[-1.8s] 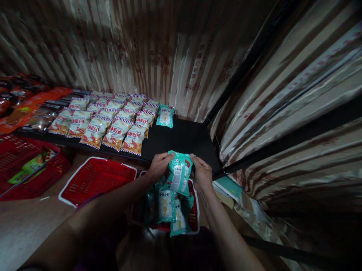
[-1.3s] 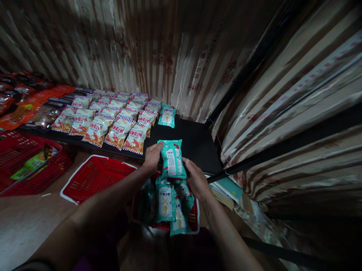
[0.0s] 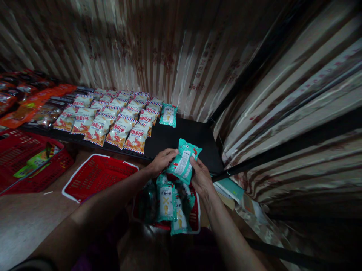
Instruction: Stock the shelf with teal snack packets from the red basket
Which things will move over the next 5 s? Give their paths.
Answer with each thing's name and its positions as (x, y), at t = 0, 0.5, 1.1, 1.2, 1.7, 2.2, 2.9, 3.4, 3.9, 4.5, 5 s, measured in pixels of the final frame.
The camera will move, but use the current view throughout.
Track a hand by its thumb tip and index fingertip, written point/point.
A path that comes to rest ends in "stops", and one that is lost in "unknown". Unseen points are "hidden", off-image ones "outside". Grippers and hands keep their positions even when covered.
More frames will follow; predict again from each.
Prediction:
teal snack packet: (184, 161) (189, 159) (187, 160) (187, 160) (184, 155) (184, 152) (185, 149) (187, 150) (187, 151) (186, 147) (185, 148)
left hand: (179, 150)/(179, 154) (186, 164)/(184, 162) (184, 162)/(182, 165) (184, 162)/(182, 165) (181, 159)/(179, 152) (182, 161)/(176, 149) (182, 161)/(180, 148) (182, 163)/(186, 152) (172, 154)/(172, 148) (177, 160)/(177, 151) (175, 160)/(174, 149)
right hand: (190, 157)/(188, 154) (194, 155)/(193, 154) (194, 154)/(191, 155) (194, 154)/(192, 153) (193, 159)/(194, 150) (193, 160)/(190, 151) (189, 160)/(192, 148) (187, 161)/(189, 147) (192, 157)/(191, 150) (188, 158)/(191, 148) (182, 163)/(188, 147)

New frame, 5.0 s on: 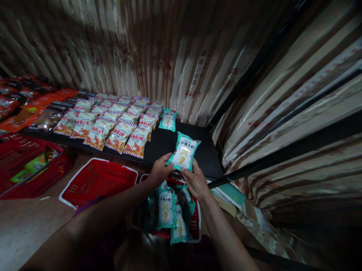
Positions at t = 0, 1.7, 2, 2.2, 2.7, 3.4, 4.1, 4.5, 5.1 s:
teal snack packet: (184, 153) (169, 120) stops
left hand: (174, 165)/(174, 154) (163, 133)/(163, 124) (162, 134)/(162, 125) (162, 135)/(162, 126) (162, 134)/(162, 125) stops
right hand: (181, 168)/(187, 152) (171, 131)/(178, 122) (172, 131)/(176, 122) unknown

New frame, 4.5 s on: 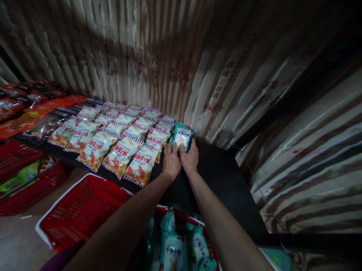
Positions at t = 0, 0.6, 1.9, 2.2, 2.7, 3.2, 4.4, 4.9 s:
teal snack packet: (174, 254) (174, 254) (174, 254) (174, 254) (174, 254) hidden (188, 222) (196, 219)
left hand: (177, 153)/(176, 143) (176, 153)/(175, 143) (178, 155)/(179, 147) (176, 169)/(181, 164) (175, 251)/(187, 250) (171, 218)/(180, 216) (194, 214)/(192, 220) (199, 227)/(194, 233)
right hand: (183, 145)/(192, 139) (183, 148)/(190, 141) (183, 147)/(184, 140) (188, 200)/(183, 187) unknown

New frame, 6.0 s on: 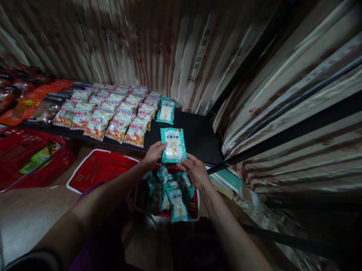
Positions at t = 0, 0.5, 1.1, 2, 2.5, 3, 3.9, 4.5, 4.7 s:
teal snack packet: (173, 145) (179, 143) (179, 142) (186, 152) (185, 143) (180, 140) (181, 156) stops
left hand: (169, 143)/(169, 144) (172, 148)/(171, 145) (174, 156)/(172, 147) (175, 163)/(175, 157) (171, 153)/(169, 140) (177, 154)/(178, 145) (174, 161)/(175, 158) (174, 158)/(176, 156) (173, 155)/(174, 156)
right hand: (180, 159)/(181, 153) (185, 157)/(187, 151) (185, 156)/(188, 151) (204, 145)/(198, 143) (188, 150)/(187, 146) (185, 155)/(183, 143) (199, 144)/(198, 146) (198, 145)/(195, 147) (197, 145)/(194, 147)

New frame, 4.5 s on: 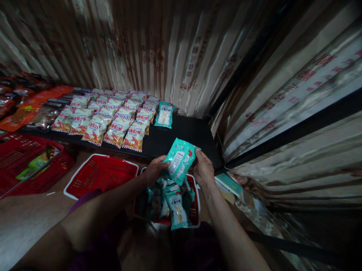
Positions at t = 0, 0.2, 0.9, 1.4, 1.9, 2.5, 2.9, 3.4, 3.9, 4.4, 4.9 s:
teal snack packet: (179, 160) (178, 162) (169, 148) (169, 148) (171, 149) (176, 147) (180, 149) (183, 148) (182, 146) (179, 145) (176, 132)
left hand: (172, 162)/(174, 160) (171, 159)/(172, 160) (164, 148)/(165, 148) (165, 150)/(167, 147) (168, 152)/(169, 148) (169, 153)/(174, 147) (173, 159)/(179, 150) (173, 160)/(174, 147) (172, 158)/(170, 152) (168, 156)/(167, 152) (164, 142)/(164, 137)
right hand: (196, 148)/(193, 151) (194, 148)/(192, 151) (173, 163)/(174, 157) (173, 162)/(175, 156) (176, 162)/(178, 148) (174, 163)/(180, 147) (174, 163)/(183, 147) (185, 156)/(186, 148) (181, 156)/(183, 150) (175, 160)/(179, 149) (176, 142)/(178, 137)

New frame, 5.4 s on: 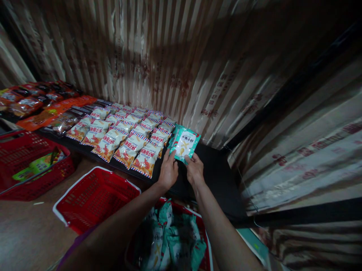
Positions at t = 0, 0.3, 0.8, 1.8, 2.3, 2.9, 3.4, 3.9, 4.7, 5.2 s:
teal snack packet: (184, 145) (180, 144) (178, 144) (179, 144) (179, 143) (179, 144) (178, 145) stops
left hand: (175, 163)/(175, 151) (173, 163)/(174, 151) (172, 163)/(174, 153) (171, 162)/(173, 152) (171, 162)/(173, 152) (172, 163)/(174, 154) (171, 163)/(174, 154) (167, 167)/(173, 162) (164, 219)/(164, 219) unknown
right hand: (185, 155)/(187, 150) (181, 154)/(183, 149) (180, 154)/(181, 150) (181, 154)/(182, 151) (182, 154)/(184, 151) (185, 154)/(183, 151) (184, 156)/(187, 151) (186, 184)/(184, 175) (170, 229)/(165, 224) (182, 216)/(176, 211)

